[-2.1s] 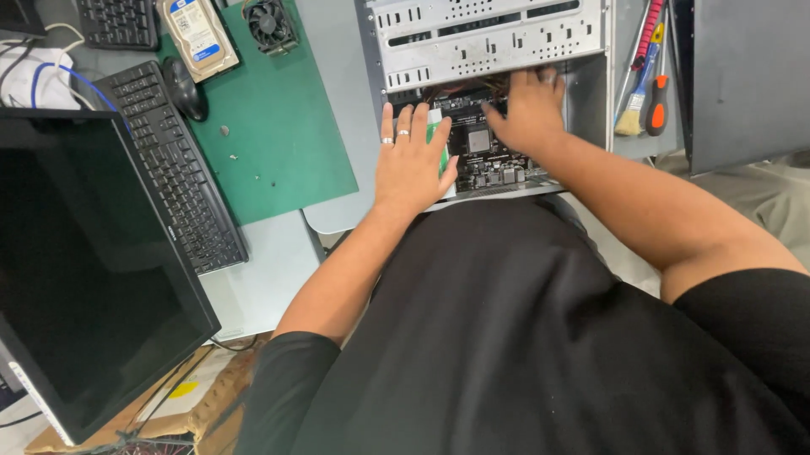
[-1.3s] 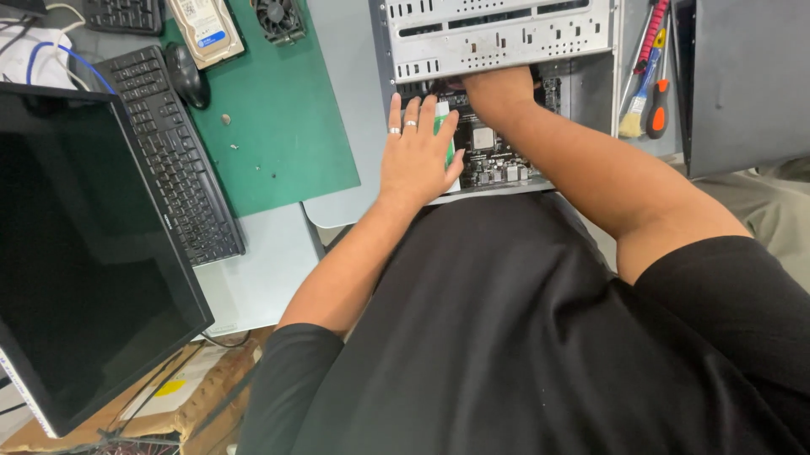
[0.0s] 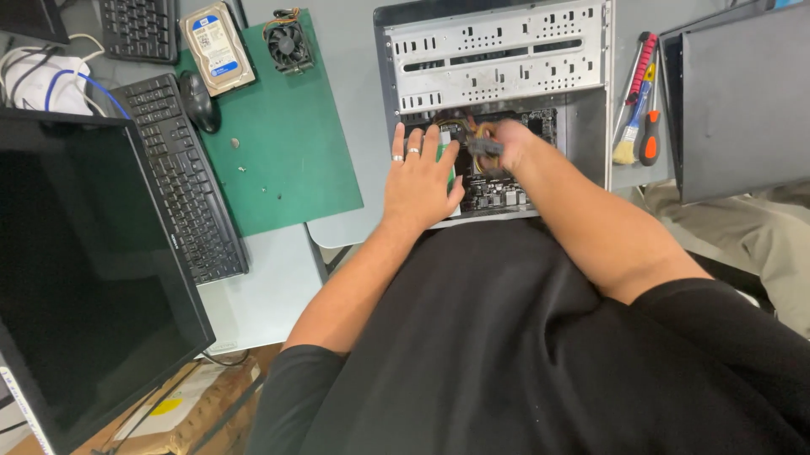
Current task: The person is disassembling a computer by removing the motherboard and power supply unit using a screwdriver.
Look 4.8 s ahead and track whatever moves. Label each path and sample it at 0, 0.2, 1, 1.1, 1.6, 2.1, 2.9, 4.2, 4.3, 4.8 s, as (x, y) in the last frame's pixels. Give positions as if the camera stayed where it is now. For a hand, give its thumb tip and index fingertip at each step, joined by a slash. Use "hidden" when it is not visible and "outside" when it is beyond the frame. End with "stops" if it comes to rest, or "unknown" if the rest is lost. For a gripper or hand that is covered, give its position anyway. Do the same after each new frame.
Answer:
orange and black screwdriver: (651, 126) (651, 126) (651, 126) (651, 126) (651, 126) (651, 126) (651, 126) (670, 246) (636, 284) (673, 316)
bundle of power cables: (482, 143) (469, 135) (490, 145) (492, 137) (504, 131) stops
small screw: (263, 188) (263, 188) (263, 188) (263, 188) (263, 188) hidden hidden hidden hidden (622, 250)
left hand: (458, 178)/(454, 145) (458, 180)/(454, 147) (458, 184)/(453, 157) (459, 181)/(453, 156) (327, 211)/(332, 203) (269, 193)/(268, 183) (309, 223)/(315, 243) (494, 255)/(494, 263) (531, 239)/(530, 251) (604, 236)/(598, 247)
right hand: (479, 133)/(477, 133) (468, 116)/(468, 118) (474, 118)/(473, 127) (490, 109)/(485, 114) (461, 200)/(457, 180) (611, 176)/(604, 177) (620, 176)/(622, 174) (649, 251)/(636, 260) (623, 290)/(624, 284) (653, 319)/(654, 306)

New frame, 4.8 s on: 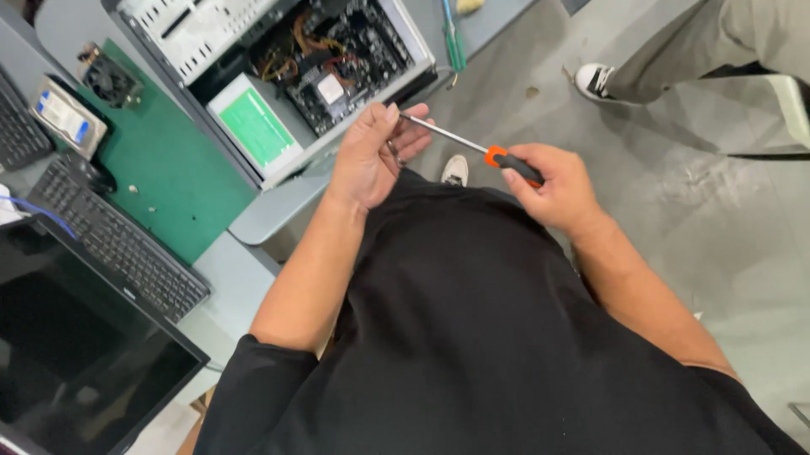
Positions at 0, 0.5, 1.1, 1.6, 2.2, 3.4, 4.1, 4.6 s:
orange and black screwdriver: (495, 157) (466, 164) (389, 204) (375, 228) (363, 232) (331, 213) (311, 194) (319, 198)
power supply with green label: (256, 125) (256, 125) (256, 125) (256, 125) (263, 132) (247, 140) (241, 141) (251, 146)
small screw: (401, 115) (365, 135) (334, 152) (355, 169) (319, 173) (314, 199) (312, 180) (305, 197)
left hand: (392, 108)/(392, 124) (355, 126)/(357, 138) (312, 144)/(327, 151) (301, 179)/(242, 109) (283, 180)/(258, 116) (249, 139)/(245, 110) (235, 128)/(233, 111) (258, 140)/(249, 113)
right hand: (505, 170)/(502, 155) (485, 175)/(488, 165) (408, 217)/(409, 217) (384, 240)/(379, 232) (373, 243)/(374, 239) (339, 218)/(324, 214) (318, 203)/(311, 201) (324, 202)/(319, 203)

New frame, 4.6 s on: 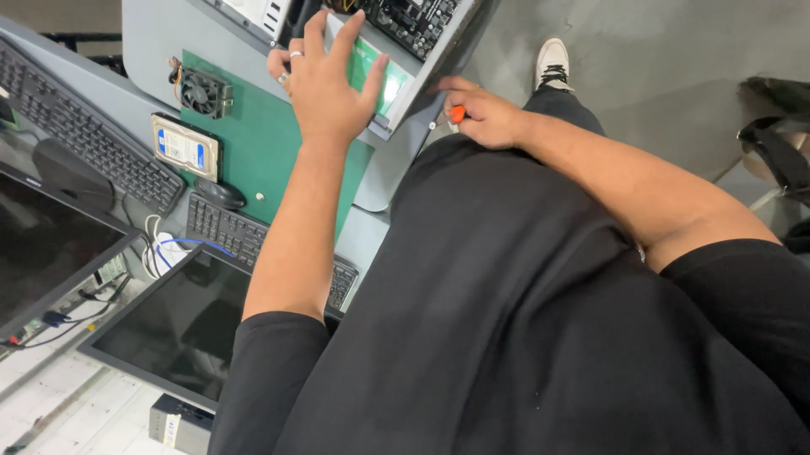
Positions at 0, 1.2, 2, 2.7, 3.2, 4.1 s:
orange and black screwdriver: (457, 114) (509, 127) (508, 133) (516, 137) (516, 137) (523, 128)
power supply with green label: (370, 73) (375, 67) (377, 69) (381, 63) (387, 64) (389, 67)
small screw: (433, 125) (433, 83) (431, 84) (436, 87) (438, 85) (451, 74)
left hand: (381, 55)/(362, 21) (392, 42)/outside (383, 36)/(354, 11) (425, 118)/(377, 20) (426, 117)/(383, 29) (424, 114)/(384, 35)
right hand: (460, 121)/(455, 124) (529, 146)/(533, 142) (524, 153)/(526, 148) (531, 159)/(523, 143) (529, 158)/(528, 147) (533, 150)/(536, 138)

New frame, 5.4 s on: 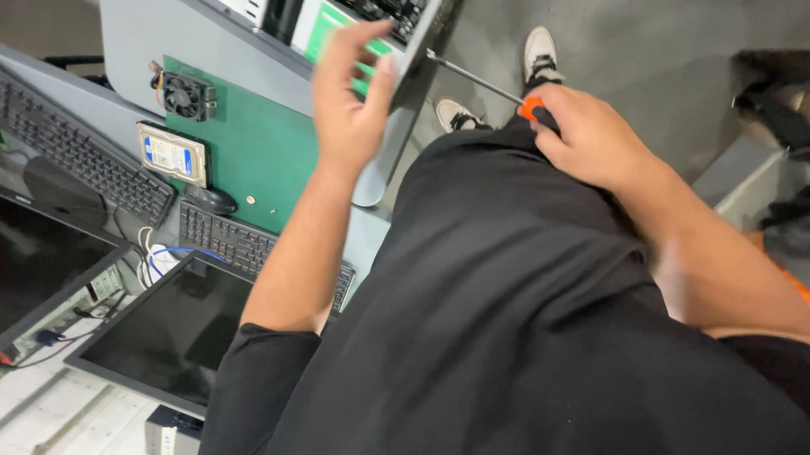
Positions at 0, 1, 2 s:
orange and black screwdriver: (526, 106) (515, 110) (578, 115)
small screw: (430, 54) (388, 67) (469, 82)
left hand: (385, 61)/(389, 29) (354, 40)/(401, 55) (457, 63)/(490, 68)
right hand: (543, 131)/(531, 114) (537, 134)/(519, 123) (605, 133)/(583, 110)

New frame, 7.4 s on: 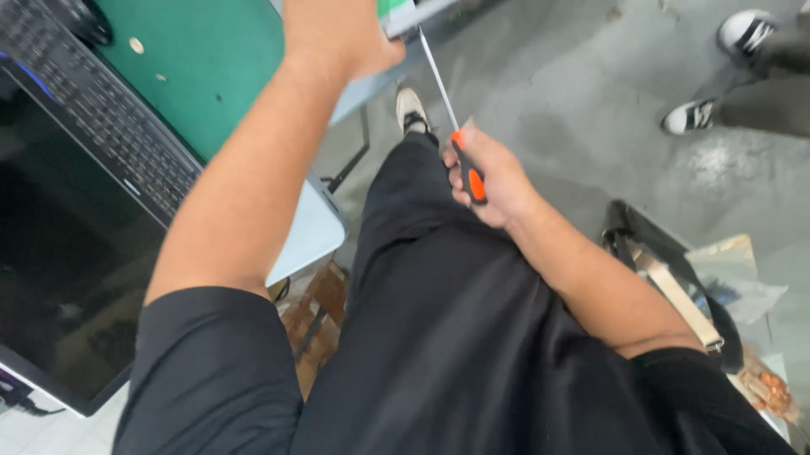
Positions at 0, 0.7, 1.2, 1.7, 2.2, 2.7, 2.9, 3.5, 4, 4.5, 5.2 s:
orange and black screwdriver: (458, 139) (459, 139) (458, 136) (458, 134) (457, 132) (463, 132) (463, 129) (461, 121) (464, 119) (466, 113) (513, 108)
power supply with green label: (394, 8) outside outside outside outside outside outside outside stops
left hand: (396, 43)/(365, 19) (395, 49)/outside (402, 46)/outside (401, 51)/outside (403, 50)/outside stops
right hand: (463, 132)/(454, 149) (466, 122)/(440, 148) (452, 136)/(458, 155) (475, 110)/(446, 153) (454, 132)/(454, 151) (469, 124)/(446, 145) (462, 125)/(454, 143) (467, 118)/(455, 132) (475, 112)/(457, 129) (473, 98)/(446, 123) (511, 114)/(519, 130)

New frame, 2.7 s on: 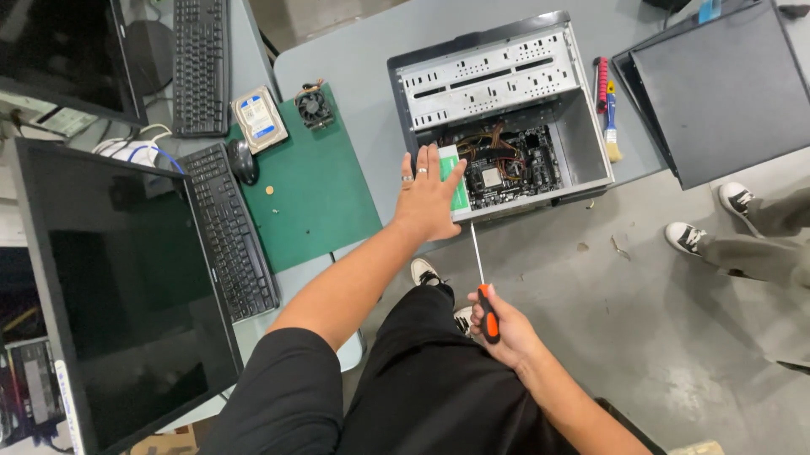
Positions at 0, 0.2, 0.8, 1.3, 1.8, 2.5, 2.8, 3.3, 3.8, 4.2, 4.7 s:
orange and black screwdriver: (483, 291) (485, 288) (483, 284) (484, 282) (487, 278) (516, 286) (546, 273) (524, 277) (505, 293) (514, 300) (544, 325)
small screw: (275, 211) (275, 211) (275, 211) (275, 211) (275, 211) (275, 211) (280, 207) (324, 219) (386, 237) (460, 258) (484, 284)
left hand: (457, 228)/(462, 164) (456, 232)/(464, 165) (517, 356)/(583, 301) (437, 443)/(561, 402) (428, 285)/(443, 268) (279, 226)/(274, 221) (277, 210)/(279, 211) (274, 208)/(272, 215) (425, 246)/(422, 253) (455, 253)/(451, 266) (477, 276)/(480, 290)
right hand: (489, 286)/(470, 298) (484, 285)/(476, 297) (487, 282)/(477, 290) (493, 279)/(478, 289) (493, 269)/(471, 282) (514, 289)/(519, 303) (546, 285)/(545, 297) (522, 283)/(527, 284) (504, 301)/(503, 298) (511, 311)/(511, 297) (539, 335)/(539, 319)

